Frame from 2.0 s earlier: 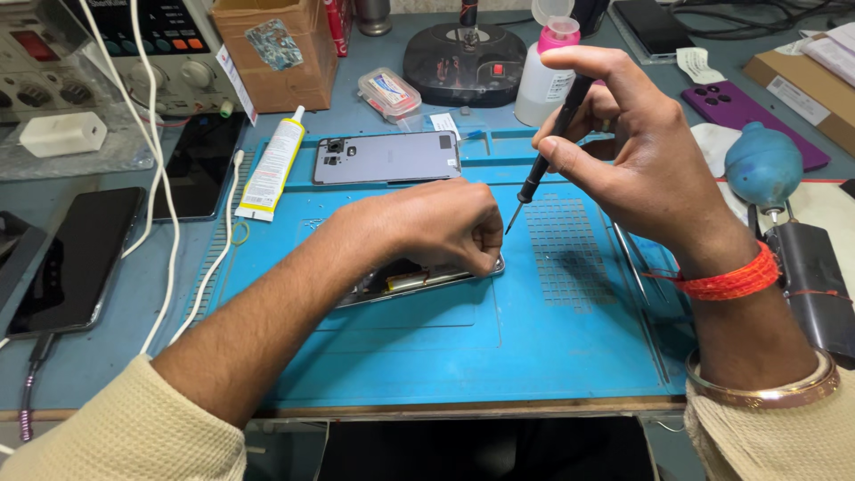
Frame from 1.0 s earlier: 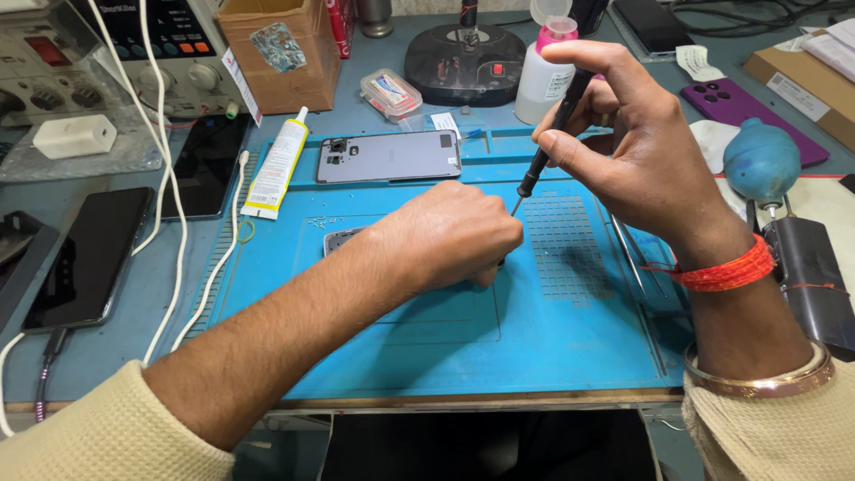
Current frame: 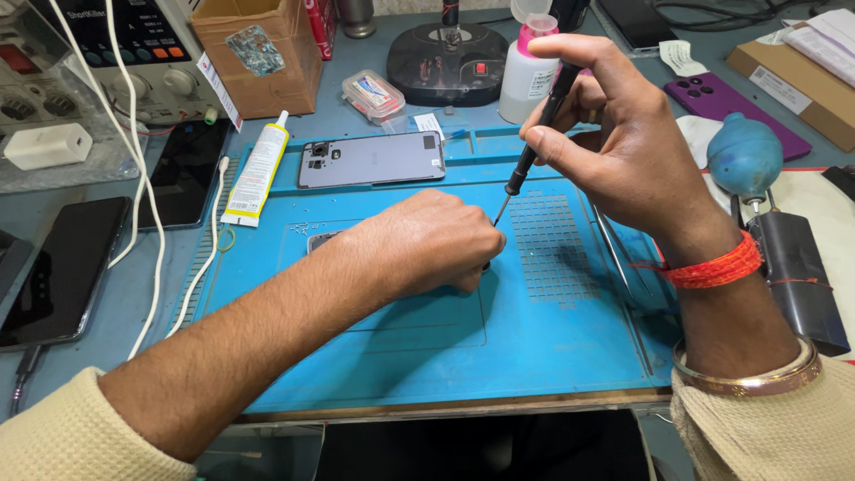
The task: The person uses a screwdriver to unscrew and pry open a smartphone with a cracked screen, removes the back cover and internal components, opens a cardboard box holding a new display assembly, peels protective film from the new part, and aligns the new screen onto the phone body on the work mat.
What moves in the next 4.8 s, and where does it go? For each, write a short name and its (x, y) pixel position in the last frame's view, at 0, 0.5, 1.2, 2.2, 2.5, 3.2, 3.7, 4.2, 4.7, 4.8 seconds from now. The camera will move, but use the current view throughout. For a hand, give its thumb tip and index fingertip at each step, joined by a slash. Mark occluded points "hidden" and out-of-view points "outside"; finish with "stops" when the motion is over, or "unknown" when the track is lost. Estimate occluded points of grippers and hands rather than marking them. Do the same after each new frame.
smartphone with cracked screen: (322, 243) (324, 242) (405, 242) stops
black precision screwdriver: (534, 142) (526, 145) (523, 144) (516, 144) (517, 147) (518, 148) (514, 151) stops
left hand: (449, 278)/(446, 264) (452, 275)/(443, 262) (337, 202)/(327, 198) (312, 214)/(288, 153) (332, 221)/(303, 147) (341, 195)/(309, 134) (345, 209)/(312, 133) (334, 208)/(304, 133) (338, 203)/(312, 139) (340, 206)/(315, 140)
right hand: (527, 138)/(533, 50) (517, 144)/(518, 65) (518, 135)/(518, 59) (506, 137)/(504, 59) (508, 139)/(507, 65) (509, 140)/(508, 67) (506, 144)/(504, 75) (502, 147)/(497, 81) stops

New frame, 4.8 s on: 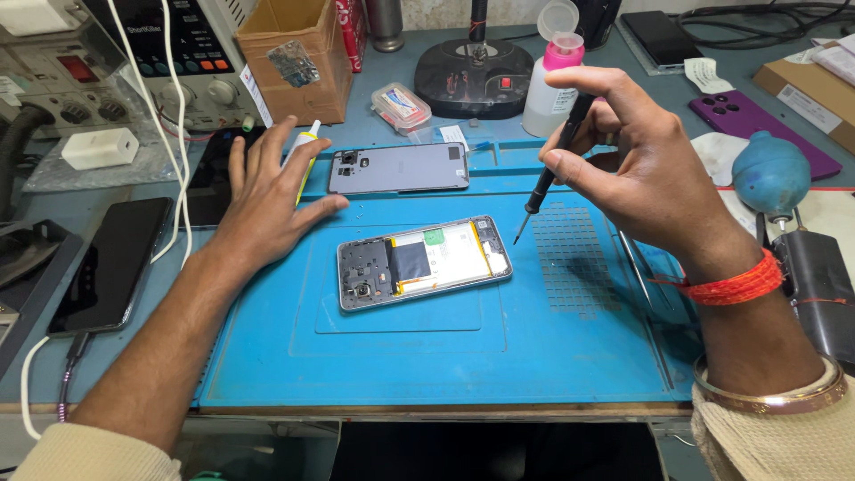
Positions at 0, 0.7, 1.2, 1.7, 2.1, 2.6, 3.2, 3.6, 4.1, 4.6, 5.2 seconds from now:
smartphone with cracked screen: (423, 263) (423, 263) (423, 263) (446, 257) (446, 248) (399, 176) (423, 186) (424, 199) (422, 202) (420, 212) (409, 209)
black precision screwdriver: (550, 168) (549, 167) (553, 161) (583, 210) (581, 232) stops
left hand: (352, 217)/(330, 143) (366, 227)/(342, 150) (355, 197)/(341, 148) (474, 306)/(470, 225) (471, 298)/(465, 212) (313, 85)/(379, 46) (332, 85)/(433, 71) (336, 84)/(444, 79) (331, 88)/(441, 82) (322, 101)/(437, 89) (293, 100)/(430, 97)
right hand: (547, 160)/(548, 79) (544, 161)/(548, 76) (550, 155)/(563, 60) (572, 175)/(579, 105) (583, 168)/(608, 94) (621, 192)/(644, 188) (618, 188)/(628, 191) (615, 185)/(624, 179) (603, 186)/(615, 173) (608, 192)/(608, 175) (616, 172)/(613, 169)

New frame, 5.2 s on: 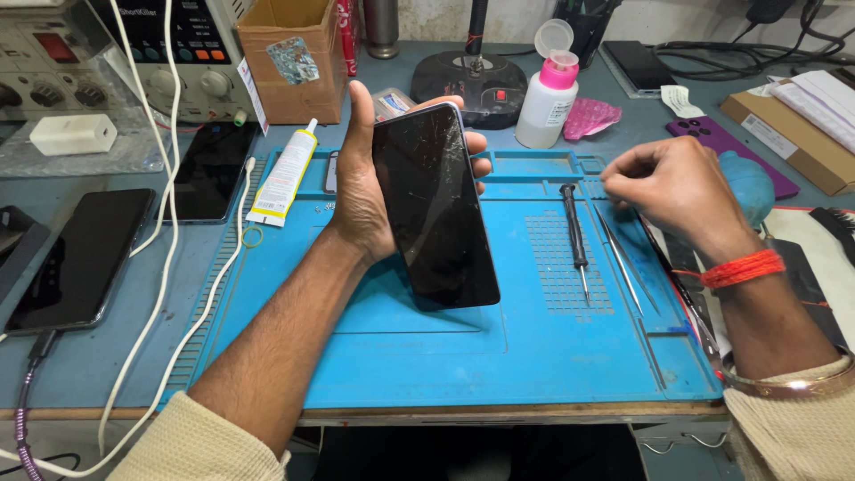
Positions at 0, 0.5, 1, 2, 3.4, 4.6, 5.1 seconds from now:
left hand: (341, 93)/(460, 101) (319, 86)/(443, 102) (324, 87)/(447, 100) (327, 81)/(452, 97) (317, 78)/(436, 76) (354, 62)/(473, 81) (342, 66)/(470, 83)
right hand: (615, 182)/(611, 180) (529, 239)/(521, 234) (523, 260)/(507, 253) (524, 252)/(515, 244) (573, 195)/(563, 187) (526, 263)/(517, 255) (534, 267)/(505, 252)

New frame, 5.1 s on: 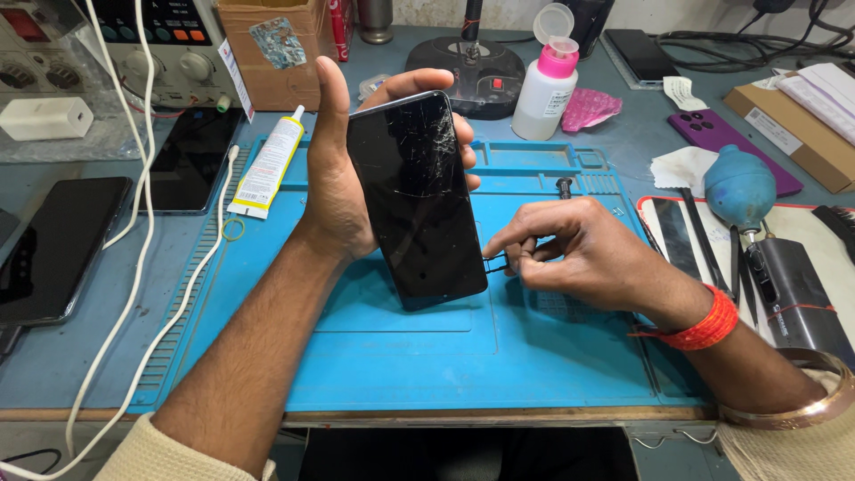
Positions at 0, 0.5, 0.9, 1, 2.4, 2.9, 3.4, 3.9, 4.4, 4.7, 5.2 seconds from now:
smartphone with cracked screen: (417, 200) (404, 194) (404, 191) (406, 194) (407, 195) (409, 187) (425, 191) (436, 189) (446, 187) (449, 188) (457, 191)
black precision screwdriver: (565, 188) (565, 188) (565, 188) (565, 188) (628, 233) (636, 195) stops
small black SIM tray: (497, 263) (500, 249) (544, 177) (541, 181) (520, 185) stops
left hand: (305, 60)/(448, 79) (280, 52)/(432, 74) (283, 57)/(429, 71) (285, 56)/(434, 74) (292, 59)/(438, 74) (290, 61)/(427, 67) (371, 76)/(384, 50) (448, 114)/(408, 75) (468, 144)/(427, 70) (470, 146)/(431, 70) (487, 151)/(446, 89)
right hand: (516, 271)/(486, 256) (532, 262)/(490, 248) (554, 193)/(539, 159) (550, 195)/(535, 161) (621, 208)/(618, 163) (575, 181)/(578, 164) (493, 270)/(488, 246) (495, 257)/(489, 230) (507, 252)/(497, 230) (515, 257)/(497, 235) (516, 258)/(506, 241)

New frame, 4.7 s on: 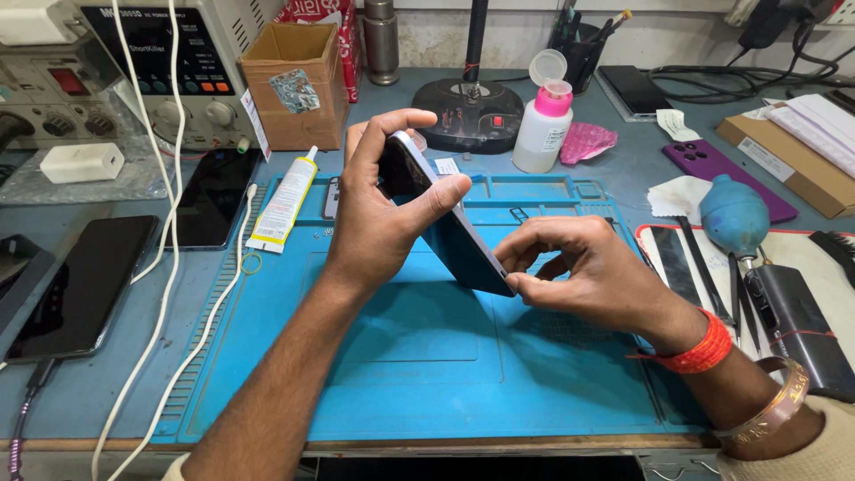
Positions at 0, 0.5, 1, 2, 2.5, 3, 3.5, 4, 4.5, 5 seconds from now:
smartphone with cracked screen: (452, 223) (459, 226) (460, 219) (456, 220) (454, 206) (431, 216) (450, 229) (491, 240) (497, 243) (494, 247)
left hand: (469, 186)/(433, 121) (485, 192)/(446, 137) (488, 185)/(445, 137) (469, 185)/(433, 140) (453, 208)/(432, 112) (482, 208)/(401, 99) (498, 240)/(444, 122) (538, 269)/(495, 127) (471, 236)/(486, 214) (474, 236)/(487, 216)
right hand: (514, 286)/(497, 265) (516, 287)/(506, 271) (516, 280)/(505, 266) (495, 244)/(485, 224) (462, 170)/(432, 118) (460, 174)/(433, 132) (491, 185)/(476, 173) (529, 214)/(523, 206) (591, 215)/(568, 206) (592, 228)/(509, 166)

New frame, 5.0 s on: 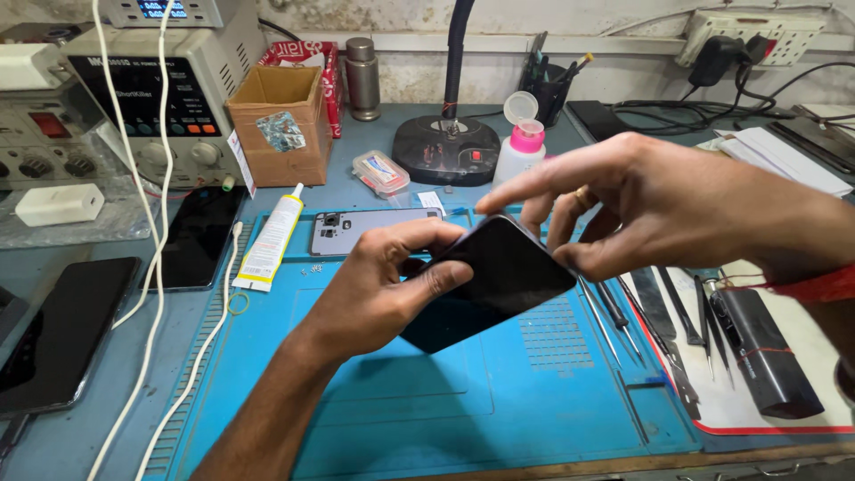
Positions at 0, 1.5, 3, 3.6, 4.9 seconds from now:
smartphone with cracked screen: (488, 285) (509, 338) (471, 325) (471, 320) (422, 251)
left hand: (468, 275)/(479, 255) (508, 347)/(502, 325) (431, 334)/(424, 315) (425, 332)/(431, 288) (440, 260)/(372, 163)
right hand: (578, 265)/(498, 208) (572, 340)/(562, 325) (490, 311)/(469, 305) (429, 301)/(424, 291) (432, 201)/(427, 184)

